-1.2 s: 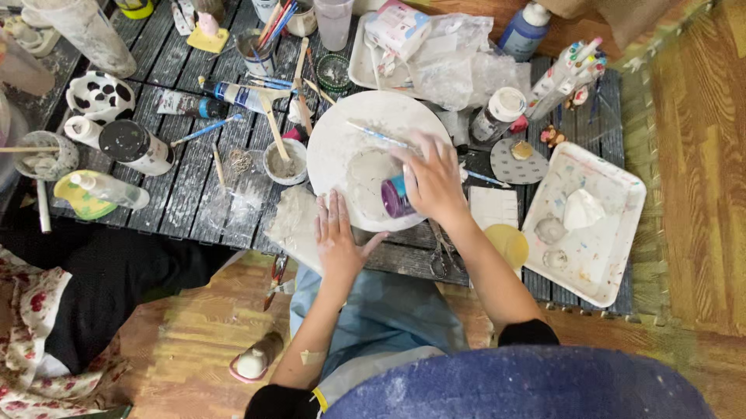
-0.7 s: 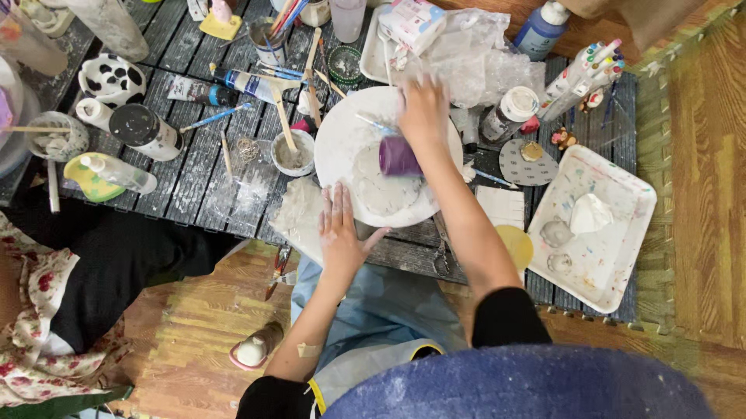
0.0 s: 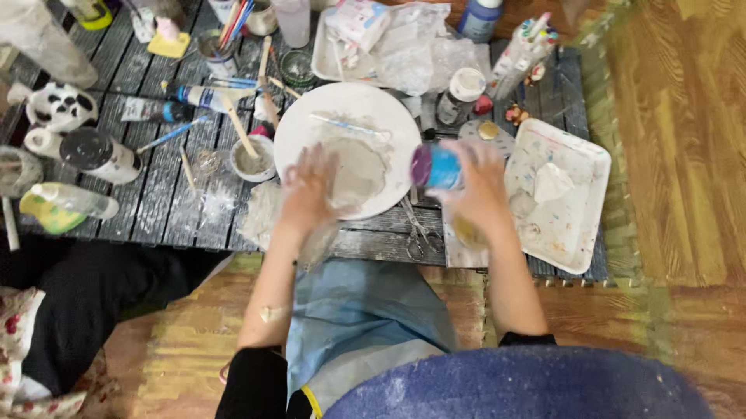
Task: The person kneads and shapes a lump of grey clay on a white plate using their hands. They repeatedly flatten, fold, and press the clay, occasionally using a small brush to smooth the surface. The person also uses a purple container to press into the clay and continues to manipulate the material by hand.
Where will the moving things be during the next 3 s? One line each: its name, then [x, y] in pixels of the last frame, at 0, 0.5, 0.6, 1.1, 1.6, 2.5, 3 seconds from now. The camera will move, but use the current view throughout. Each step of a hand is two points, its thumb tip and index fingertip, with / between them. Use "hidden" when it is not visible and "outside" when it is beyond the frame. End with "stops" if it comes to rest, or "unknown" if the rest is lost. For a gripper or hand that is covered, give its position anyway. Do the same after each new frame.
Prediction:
purple paint jar with blue label: [438, 166] [455, 138] [448, 136] [451, 128] stops
left hand: [355, 210]/[330, 152] [363, 194]/[318, 147] [360, 185]/[313, 142] [320, 181]/[304, 148] [328, 183]/[317, 159] [324, 182]/[317, 162] [312, 181]/[301, 162]
right hand: [432, 198]/[446, 147] [466, 142]/[451, 118] [448, 142]/[444, 114] [354, 211]/[353, 173] [362, 203]/[348, 175] [364, 193]/[353, 167] [352, 185]/[346, 156]

